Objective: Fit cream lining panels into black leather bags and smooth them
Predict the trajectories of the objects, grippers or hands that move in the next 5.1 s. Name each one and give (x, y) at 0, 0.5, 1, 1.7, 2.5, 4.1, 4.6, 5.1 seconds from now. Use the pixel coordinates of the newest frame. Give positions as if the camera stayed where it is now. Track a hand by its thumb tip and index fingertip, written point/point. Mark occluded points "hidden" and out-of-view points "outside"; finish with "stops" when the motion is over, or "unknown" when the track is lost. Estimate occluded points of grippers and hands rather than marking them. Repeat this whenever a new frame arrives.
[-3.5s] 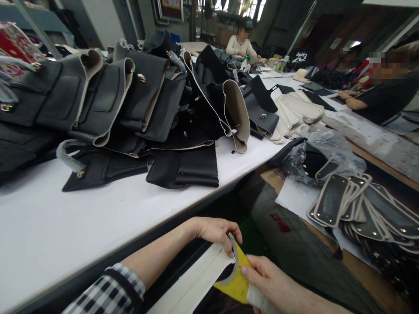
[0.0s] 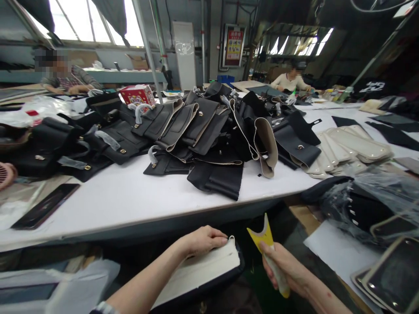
yellow scraper tool: (268, 249) (243, 233) (240, 234) (241, 241) (249, 255) (151, 262) (145, 265) (148, 264)
black leather bag with cream lining: (200, 275) (200, 273) (201, 268) (204, 269) (199, 273) hidden hidden (172, 277)
left hand: (228, 242)/(225, 246) (228, 243)/(221, 215) (227, 240)/(232, 233) (228, 239)/(229, 242) (227, 241)/(231, 239) unknown
right hand: (254, 245)/(262, 269) (233, 220)/(245, 227) (227, 221)/(239, 225) (228, 223)/(238, 230) (239, 233)/(245, 257) (127, 257)/(152, 248) (110, 282)/(140, 258) (110, 286)/(140, 261)

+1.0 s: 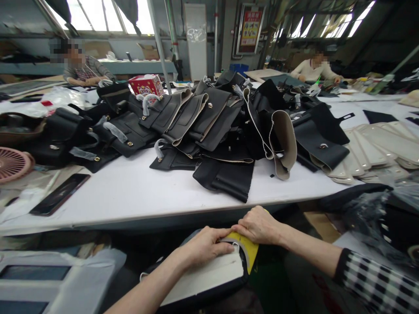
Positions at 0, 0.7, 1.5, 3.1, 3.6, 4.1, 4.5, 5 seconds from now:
yellow scraper tool: (247, 242) (248, 250) (258, 268) (151, 264) (146, 265) (148, 265) (149, 266) (156, 263)
black leather bag with cream lining: (203, 277) (206, 278) (200, 282) hidden hidden (172, 281) (162, 286) (170, 288)
left hand: (233, 249)/(239, 241) (235, 248)/(235, 250) (233, 250)/(237, 247) unknown
right hand: (234, 227)/(247, 231) (235, 229)/(246, 236) (248, 243)/(253, 268) (128, 257)/(154, 248) (110, 280)/(142, 257) (110, 285)/(141, 259) (112, 278)/(142, 259) (121, 271)/(150, 257)

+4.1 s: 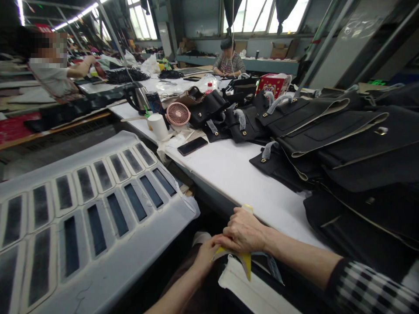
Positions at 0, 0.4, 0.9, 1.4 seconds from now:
yellow scraper tool: (242, 254) (241, 254) (247, 258) (259, 272)
black leather bag with cream lining: (255, 290) (256, 290) (265, 302) outside
left hand: (224, 234)/(227, 234) (230, 263)/(224, 269) (232, 259)/(233, 262) (228, 255)/(236, 248)
right hand: (216, 241)/(232, 239) (217, 236)/(231, 239) (223, 237)/(237, 243) (240, 240)/(253, 264)

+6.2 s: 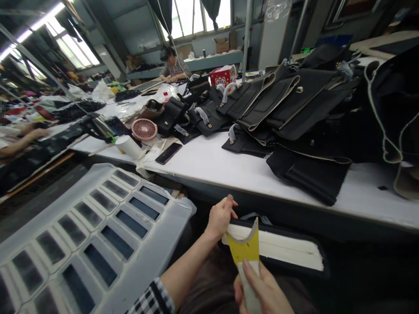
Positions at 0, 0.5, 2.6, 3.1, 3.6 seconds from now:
yellow scraper tool: (247, 260) (250, 172) (255, 175) stops
black leather bag with cream lining: (278, 251) (264, 245) hidden (265, 250) (268, 233)
left hand: (230, 196)/(237, 207) (221, 229)/(223, 217) unknown
right hand: (245, 256)/(237, 274) (253, 180)/(251, 174) unknown

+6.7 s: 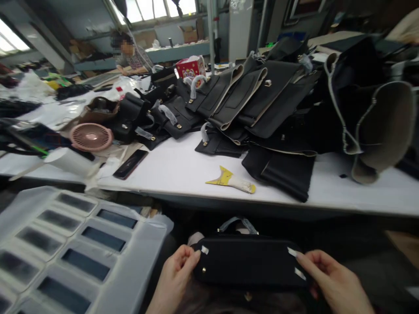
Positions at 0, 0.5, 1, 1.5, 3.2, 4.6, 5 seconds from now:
black leather bag with cream lining: (245, 290) (248, 284) (251, 290) (259, 262) (244, 253) (256, 259) (209, 281)
black studded base panel: (249, 263) (244, 260) (247, 263) (246, 270) (248, 262) (234, 247) (188, 275)
right hand: (294, 252)/(302, 270) (297, 249)/(306, 268) (301, 254)/(301, 244) (249, 296)/(237, 266) unknown

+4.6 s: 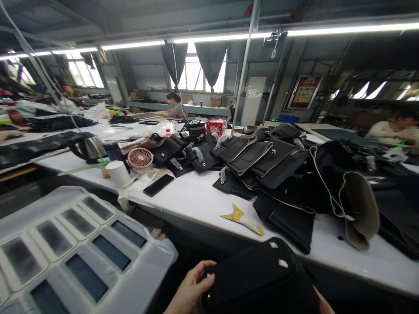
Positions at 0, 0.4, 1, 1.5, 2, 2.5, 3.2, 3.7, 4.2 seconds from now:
black leather bag with cream lining: (268, 288) (228, 300) outside outside outside outside outside outside outside
black studded base panel: (249, 274) (210, 290) outside outside outside outside outside outside outside

